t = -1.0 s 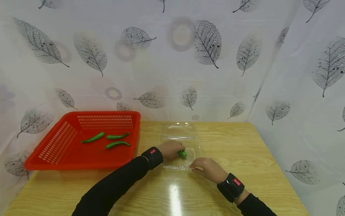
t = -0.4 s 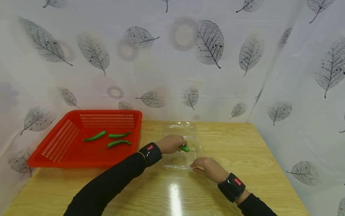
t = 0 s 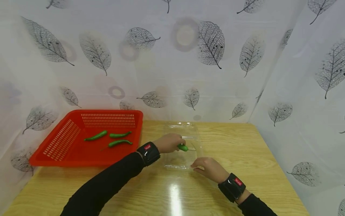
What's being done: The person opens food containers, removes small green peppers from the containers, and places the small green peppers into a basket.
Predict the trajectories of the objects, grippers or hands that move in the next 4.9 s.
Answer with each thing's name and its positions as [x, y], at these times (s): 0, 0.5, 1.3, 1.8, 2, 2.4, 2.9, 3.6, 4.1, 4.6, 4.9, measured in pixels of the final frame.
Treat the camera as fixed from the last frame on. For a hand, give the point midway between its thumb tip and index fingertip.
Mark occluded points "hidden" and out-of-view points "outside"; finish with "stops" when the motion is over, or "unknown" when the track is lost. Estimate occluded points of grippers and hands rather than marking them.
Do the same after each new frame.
small green pepper: [180, 146] [172, 145] [120, 132] [97, 136] [92, 139] [89, 139] [93, 142] [93, 145] [93, 145] [92, 145] [90, 145]
left hand: [181, 149] [173, 148] [125, 136] [102, 140] [96, 142] [89, 141] [95, 141] [94, 144] [94, 144] [93, 144] [90, 144]

